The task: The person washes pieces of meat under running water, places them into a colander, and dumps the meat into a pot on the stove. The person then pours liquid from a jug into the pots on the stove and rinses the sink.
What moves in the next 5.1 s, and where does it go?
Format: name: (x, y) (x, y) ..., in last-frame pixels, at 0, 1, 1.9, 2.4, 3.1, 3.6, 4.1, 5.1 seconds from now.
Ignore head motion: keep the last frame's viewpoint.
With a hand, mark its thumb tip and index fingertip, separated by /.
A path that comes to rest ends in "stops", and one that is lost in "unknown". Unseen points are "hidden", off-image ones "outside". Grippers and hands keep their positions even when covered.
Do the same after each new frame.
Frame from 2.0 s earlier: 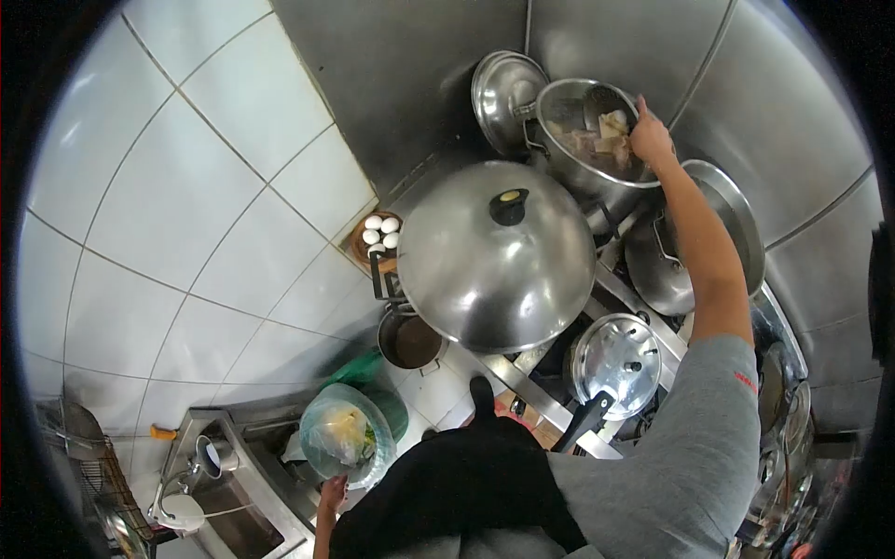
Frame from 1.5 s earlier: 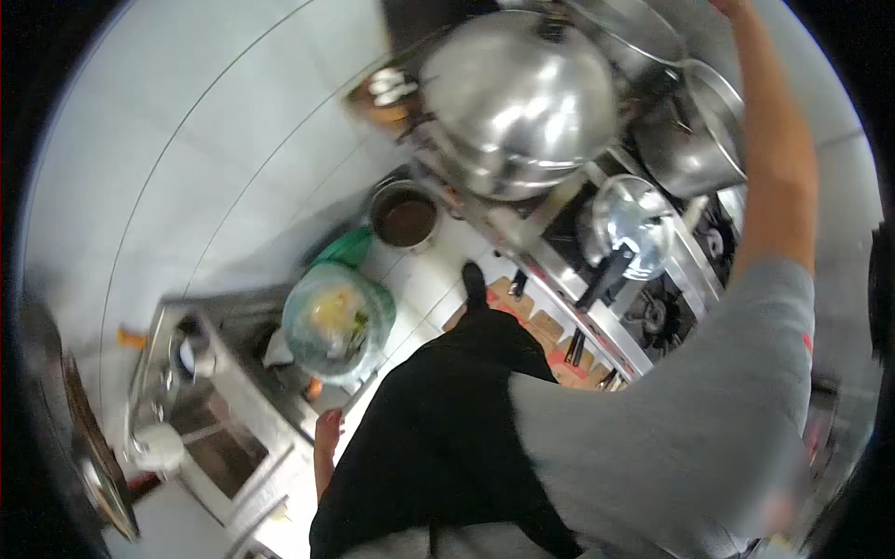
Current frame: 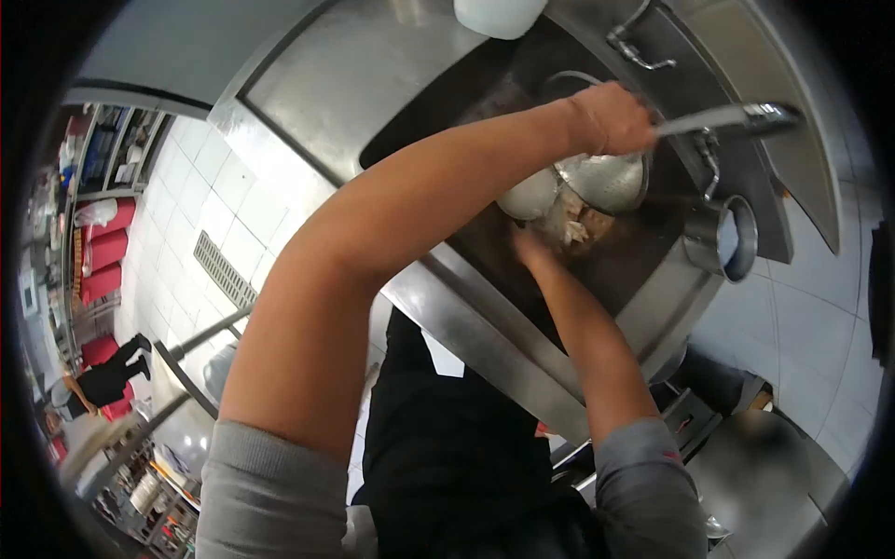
large pinkish meat chunk: hidden (565, 168) (560, 175) (558, 179) (542, 145) (546, 144) (549, 154) (559, 175)
left hand: (633, 137)/(632, 129) (318, 70)/(344, 74) (591, 171)/(588, 178) (586, 109)/(575, 125) (558, 107)/(572, 123) (573, 104)/(582, 135) (568, 134)/(581, 130) (579, 141)/(585, 174)
right hand: (516, 240)/(513, 222) (582, 142)/(576, 142) (458, 221)/(461, 206) (567, 170)/(558, 159) (562, 127)/(578, 126) (571, 136)/(610, 139) (586, 145)/(601, 148) (562, 167)/(592, 153)

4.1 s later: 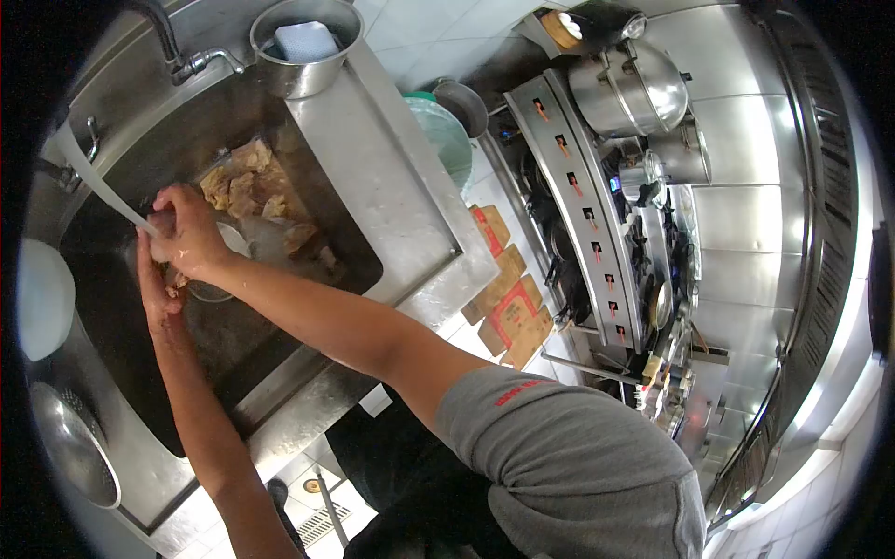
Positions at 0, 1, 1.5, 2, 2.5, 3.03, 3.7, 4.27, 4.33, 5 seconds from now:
large pinkish meat chunk: (171, 266) (188, 259) (182, 260) hidden (116, 462) (102, 442) stops
yellowish meat chunk: hidden hidden hidden hidden (270, 178) (177, 229) (189, 222) (234, 238) (237, 241) (86, 445)
left hand: (152, 244)/(156, 217) (160, 229)/(196, 220) (152, 233)/(185, 216) unknown
right hand: (154, 239)/(159, 218) (172, 272)/(164, 229) (158, 245)/(160, 218) (214, 195)/(206, 173) (260, 220)/(250, 183) (159, 247)/(162, 223) (179, 235)/(172, 197) (247, 213)/(241, 196) (254, 220)/(249, 203) (229, 266)/(243, 244)

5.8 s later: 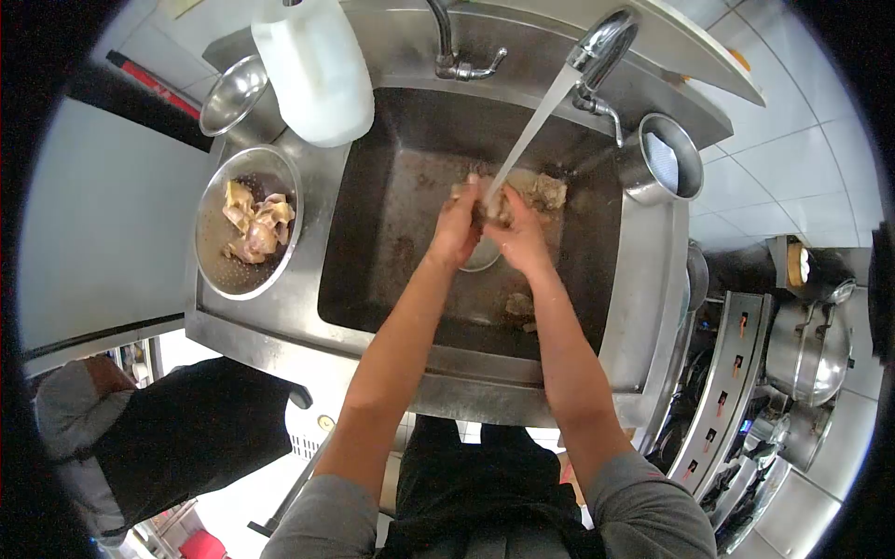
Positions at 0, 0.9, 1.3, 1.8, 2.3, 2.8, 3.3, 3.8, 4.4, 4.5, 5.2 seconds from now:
pale meat chunk: (491, 207) (487, 221) (505, 205) (403, 163) (259, 189) stops
whitish bony meat chunk: hidden hidden hidden hidden hidden (491, 271) (479, 212) (513, 211) (409, 224) (422, 231) (451, 225)
tan bony meat chunk: hidden hidden hidden hidden hidden hidden hidden hidden (481, 237) (493, 207) (485, 208)
left hand: (467, 181)/(485, 185) (476, 189)/(491, 192) (503, 219)/(497, 183) (397, 179)/(371, 142) (282, 204)/(261, 187) (493, 172)/(492, 162) (476, 211)/(479, 197) (512, 198)/(508, 187) (410, 195)/(413, 195) (426, 203)/(430, 191) (454, 203)/(459, 199)
right hand: (486, 223)/(505, 182) (501, 198)/(503, 180) unknown

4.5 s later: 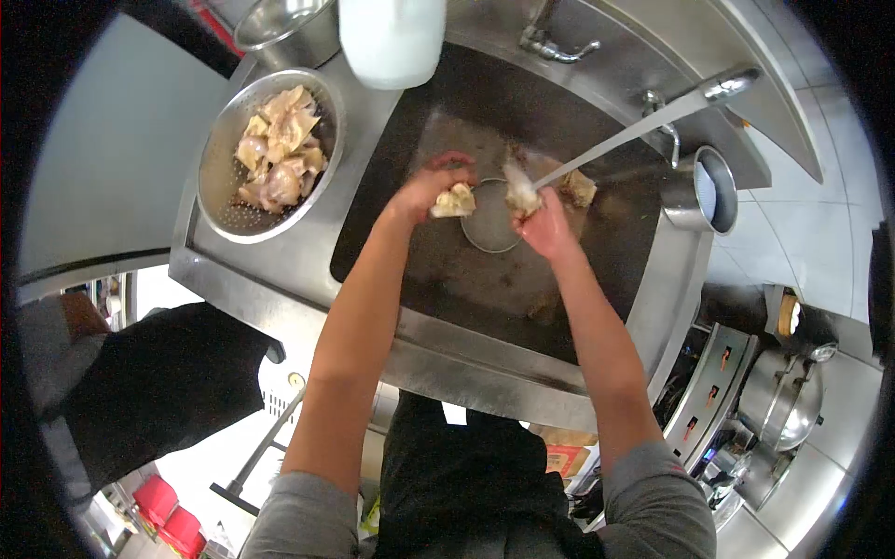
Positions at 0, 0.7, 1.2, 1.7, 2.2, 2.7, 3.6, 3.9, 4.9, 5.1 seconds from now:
whitish bony meat chunk: (453, 201) (483, 201) (438, 166) (438, 163) (361, 183) (234, 195) stops
tan bony meat chunk: (522, 191) (517, 192) (471, 141) (472, 138) (400, 123) (230, 153) stops
short tan bone piece: hidden hidden hidden hidden hidden hidden (504, 185) (522, 201) (298, 206) (267, 210)
left hand: (472, 173)/(474, 161) (499, 179)/(501, 177) (445, 131)/(451, 127) (445, 123)/(450, 119) (344, 116)/(336, 96) (205, 205)/(193, 186) (481, 180)/(493, 191) (510, 173)/(524, 183) (235, 157)/(226, 133) (396, 187)/(395, 166)
right hand: (538, 192)/(517, 190) (534, 182)/(534, 179) (442, 287)/(431, 277) (513, 191)/(504, 200) (492, 169)/(487, 167) (498, 255)/(497, 248) (515, 168)/(499, 161) (537, 174)/(523, 166) (499, 157)/(511, 144) (515, 157)/(516, 154)

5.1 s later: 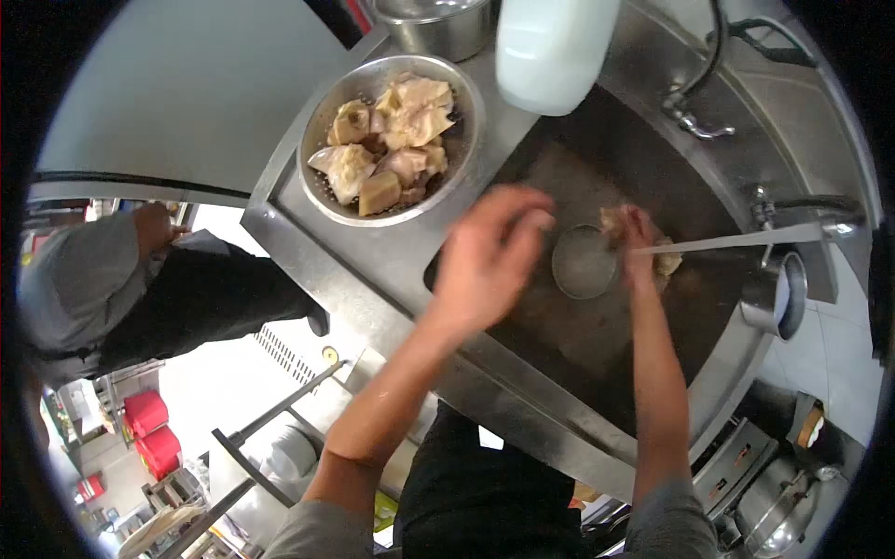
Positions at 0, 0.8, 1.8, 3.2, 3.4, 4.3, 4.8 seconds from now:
ragged brown meat piece: (615, 222) (637, 253) (601, 195) (404, 166) (404, 166) (404, 166) hidden
meaty marrow bone: (667, 259) (667, 259) (610, 249) (656, 268) (654, 266) (644, 243) (443, 107)
left hand: (535, 221)/(537, 199) (640, 233)/(646, 243) (618, 221)/(606, 166) (644, 229)/(662, 243) (656, 231)/(669, 249) (659, 250)/(652, 231) (496, 143)/(456, 63)
right hand: (623, 213)/(623, 209) (658, 249)/(664, 241) (627, 228)/(605, 224) (648, 286)/(679, 262) (645, 287)/(669, 262) (632, 280)/(641, 277) (600, 272)/(599, 270)

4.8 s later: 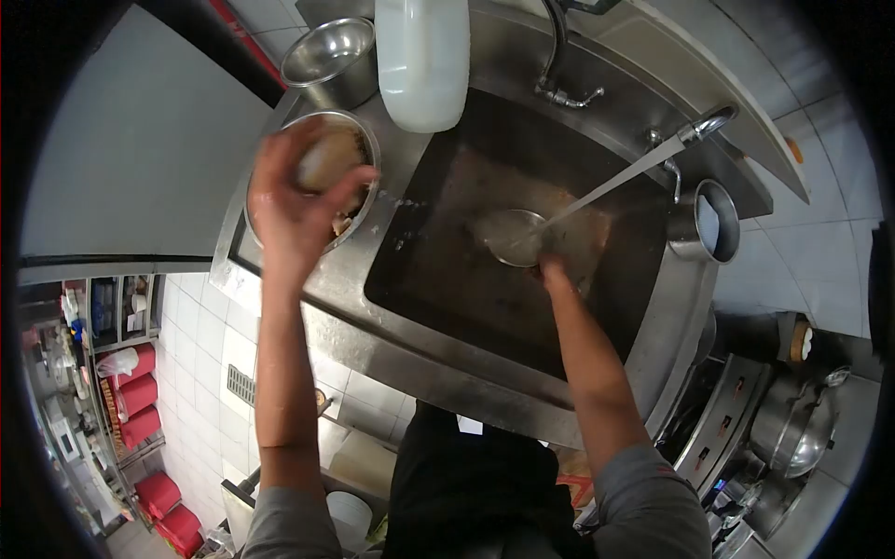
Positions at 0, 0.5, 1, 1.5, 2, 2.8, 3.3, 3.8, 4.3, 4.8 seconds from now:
small steel bowl: (517, 238) (511, 220) (557, 208) (595, 238) (612, 221) (621, 204) (638, 222) (635, 193) (629, 204) (645, 210)
meaty marrow bone: (329, 159) (307, 160) hidden hidden hidden hidden hidden hidden hidden hidden
left hand: (371, 173)/(331, 125) (311, 191)/(276, 147) (393, 222)/(375, 167) (544, 231)/(554, 213) (550, 221)/(560, 196) (560, 201)/(571, 180) (573, 177)/(573, 187) (605, 156)/(594, 142) (582, 184)/(584, 182) (590, 181)/(602, 173)
right hand: (532, 255)/(532, 254) (547, 219)/(548, 203) (593, 231)/(602, 219) (633, 274)/(642, 256) (605, 240)/(605, 211) (587, 203)/(573, 182) (590, 227)/(589, 198) (587, 228)/(589, 214) (588, 186)/(587, 168) (591, 214)/(582, 209)

